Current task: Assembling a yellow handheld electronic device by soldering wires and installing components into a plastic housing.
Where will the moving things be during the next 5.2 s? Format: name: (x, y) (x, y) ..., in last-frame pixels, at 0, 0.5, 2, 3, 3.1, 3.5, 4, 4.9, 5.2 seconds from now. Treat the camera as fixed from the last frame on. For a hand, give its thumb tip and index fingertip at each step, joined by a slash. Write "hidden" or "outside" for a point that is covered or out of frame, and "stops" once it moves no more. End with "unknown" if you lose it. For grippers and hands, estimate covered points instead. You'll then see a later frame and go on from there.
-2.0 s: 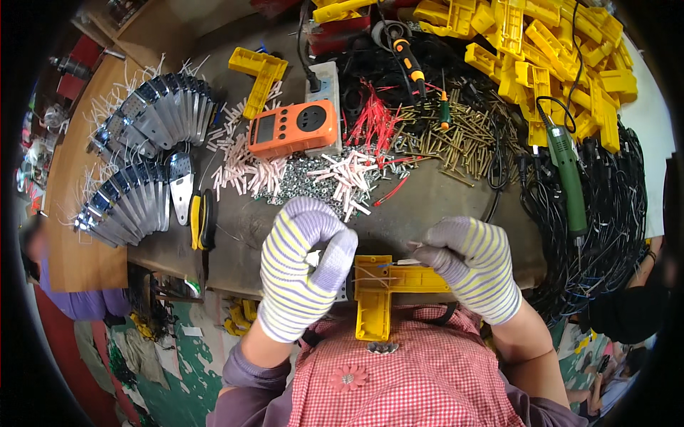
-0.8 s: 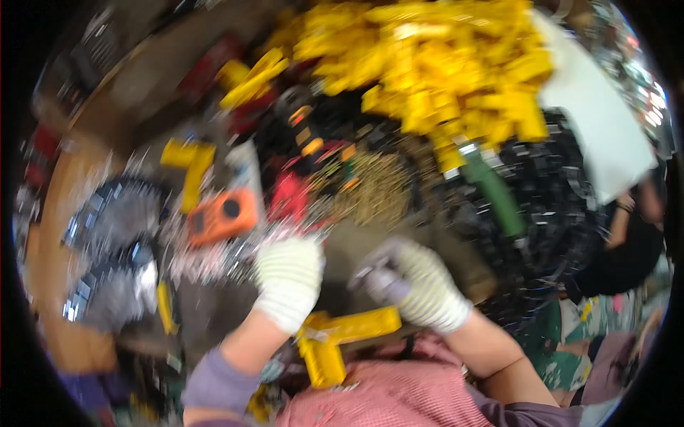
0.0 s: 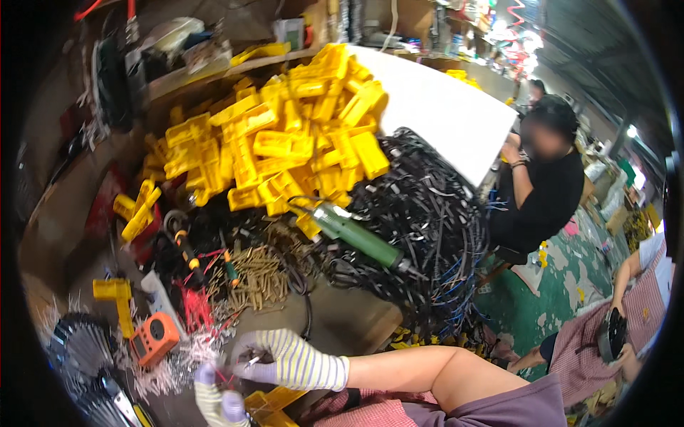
black power cord: (306, 304) (306, 304) (306, 299) (296, 310) (292, 309) (292, 307) (283, 312) (275, 320) (285, 318)
indicator light with red leads: (224, 377) (217, 398) (271, 393) (265, 397) (268, 394) hidden hidden (268, 405) (266, 406)
left hand: (231, 378)/(223, 368) (227, 400)/(220, 402) (275, 399)/(259, 392) (266, 401)/(256, 399) (269, 403)/(260, 400) (271, 400)/(261, 398) (273, 400)/(265, 399) (265, 411)/(248, 400) (264, 411)/(243, 401)
right hand: (239, 372)/(236, 363) (268, 371)/(260, 363) (273, 387)/(273, 381) (275, 393)/(274, 384) (275, 390)/(273, 383) (283, 385)/(278, 382) (282, 391)/(279, 393) (260, 384)/(271, 381) (273, 401)/(274, 386)

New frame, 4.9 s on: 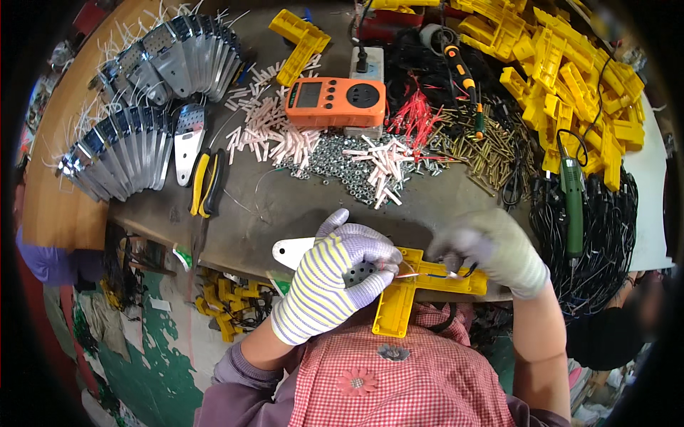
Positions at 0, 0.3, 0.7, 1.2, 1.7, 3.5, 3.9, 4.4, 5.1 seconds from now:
black and orange soldering iron: (457, 63) (457, 63) (457, 63) (457, 63) (457, 63) (457, 63) (457, 63) (460, 70) (499, 193)
black power cord: (507, 205) (509, 210) (512, 207) (509, 208) (511, 204) (515, 206) (523, 209) (500, 253) (500, 253)
thin solder wire: (256, 197) (256, 197) (256, 197) (256, 197) (256, 197) (256, 197) (307, 206) (378, 217) (392, 236)
indicator light with red leads: (404, 275) (396, 275) (426, 258) (423, 264) hidden hidden hidden hidden hidden
left hand: (388, 278)/(392, 256) (388, 278)/(382, 252) (415, 266)/(413, 255) (413, 278)/(415, 264) (410, 269)/(417, 258) (415, 271)/(412, 261) (330, 202)/(317, 188) (348, 228)/(354, 220) (380, 253)/(378, 241)
right hand: (444, 252)/(435, 254) (411, 275)/(422, 259) (433, 270)/(435, 259) (432, 262)/(433, 254) (449, 274)/(455, 260) (434, 273)/(439, 270) (422, 277)/(434, 267) (470, 88)/(456, 58) (526, 143)/(505, 147)

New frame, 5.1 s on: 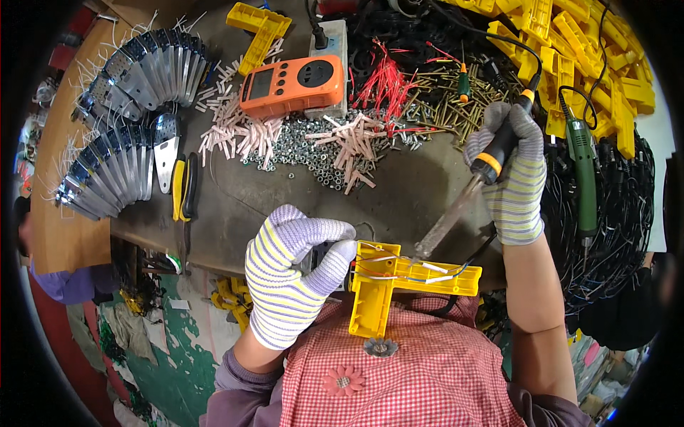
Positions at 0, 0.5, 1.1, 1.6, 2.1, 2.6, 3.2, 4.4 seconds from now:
black and orange soldering iron: (487, 165) (475, 166) (515, 165) (493, 204) (518, 189) (482, 34) (431, 16) (431, 16)
black power cord: (486, 243) (486, 243) (486, 243) (486, 243) (486, 243) (486, 243) (486, 243) (508, 189)
thin solder wire: (358, 226) (370, 241) (361, 257) (384, 260) (351, 224) (228, 193) (245, 199) (245, 199)
left hand: (349, 245)/(342, 234) (360, 245)/(353, 234) (352, 263)/(346, 249) (376, 274)/(367, 263) (337, 233)/(331, 222) (311, 182)/(308, 173) (360, 258)/(367, 240) (364, 278)/(381, 262)
right hand: (518, 103)/(493, 110) (508, 108)/(486, 116) (546, 114)/(521, 118) (540, 145)/(513, 146) (567, 133)/(536, 133) (489, 59)/(487, 36) (462, 273)/(466, 262) (420, 311)/(426, 286)

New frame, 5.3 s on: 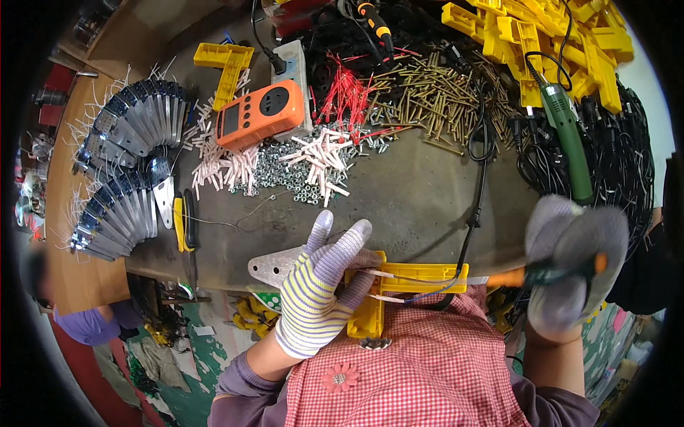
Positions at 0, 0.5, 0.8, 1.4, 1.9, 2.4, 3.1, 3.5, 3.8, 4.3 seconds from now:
yellow housing with metal heating plate: (368, 274) (368, 275) (337, 274) (337, 274) (372, 271) (337, 255) stops
small green and orange screwdriver: (540, 274) (452, 275) (450, 223) (439, 144) (430, 102) (429, 117) stops
black power cord: (482, 181) (482, 181) (482, 181) (482, 181) (482, 181) (474, 156) (463, 172) (463, 181) (461, 183) (462, 174)
left hand: (363, 272)/(370, 228) (371, 273)/(385, 234) (350, 262)/(361, 205) (535, 331)/(505, 292) (342, 295)/(345, 234) (386, 281)/(373, 209) (345, 260)/(347, 252) (344, 322)/(340, 295) (344, 323)/(345, 293) (354, 316)/(351, 292)
right hand: (553, 244)/(569, 200) (423, 286)/(431, 260) (428, 277)/(422, 256) (428, 280)/(431, 275) (439, 113)/(432, 99) (465, 221)/(466, 197) (438, 242)/(432, 226) (383, 264)/(375, 251) (357, 271)/(346, 256) (369, 258)/(357, 244)

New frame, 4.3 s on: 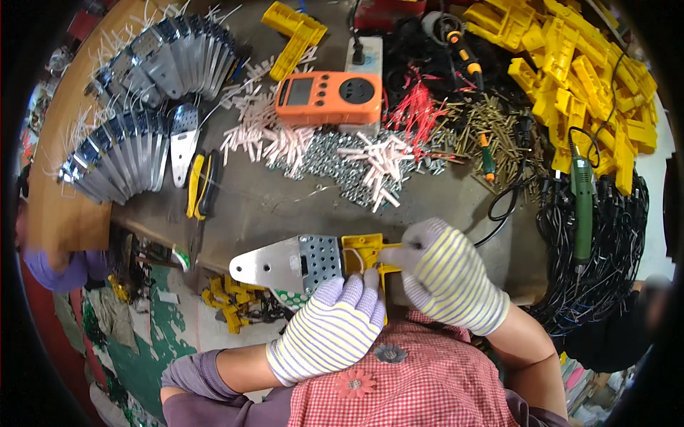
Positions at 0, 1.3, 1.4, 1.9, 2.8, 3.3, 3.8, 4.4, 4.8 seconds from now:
yellow housing with metal heating plate: (361, 257) (354, 259) (357, 257) (357, 257) (364, 256) (367, 261) (353, 255) (346, 254) (373, 256)
yellow plastic housing cover: hidden outside (539, 92) (500, 347) (483, 294) (389, 282) (366, 276) (368, 272) (403, 276)
black power cord: (500, 216) (497, 216) (497, 216) (497, 216) (497, 202) (505, 194) stops
left hand: (366, 324)/(368, 300) (367, 320)/(367, 294) (368, 319)/(366, 293) (370, 312)/(367, 294) (400, 273)/(418, 253) (335, 231)/(340, 214) (365, 328)/(381, 236) (357, 322)/(373, 228) (390, 325)/(408, 234)
right hand: (403, 271)/(393, 256) (512, 5)/outside (540, 71)/(552, 14) (464, 316)/(453, 304) (465, 261)/(471, 242) (398, 261)/(411, 234) (393, 260)/(396, 230) (397, 236)/(412, 227) (418, 222)/(442, 226)

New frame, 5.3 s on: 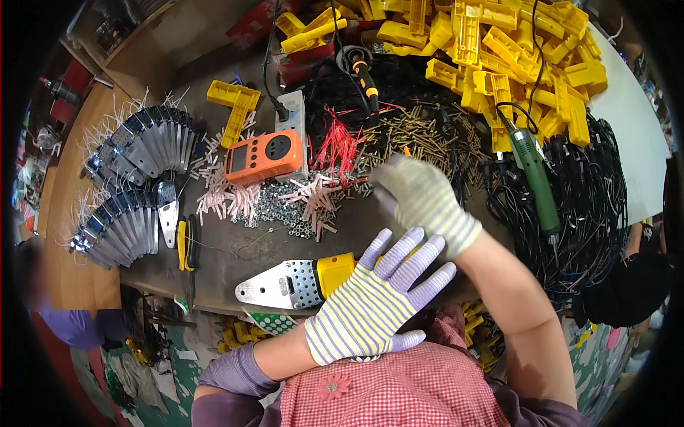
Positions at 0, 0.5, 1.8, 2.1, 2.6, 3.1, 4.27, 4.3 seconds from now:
left hand: (424, 332)/(448, 269) (351, 217)/(345, 195) (367, 256)/(378, 241) (368, 264)/(360, 255) (352, 192)/(349, 188) (319, 256)/(324, 242) (334, 243)/(343, 233) (326, 270)/(334, 261)
right hand: (373, 199)/(377, 192) (374, 208)/(377, 191) (383, 246)/(373, 233) (366, 197)/(353, 190) (387, 205)/(382, 196) (392, 210)/(378, 196) (365, 334)/(355, 319) (366, 335)/(355, 319)

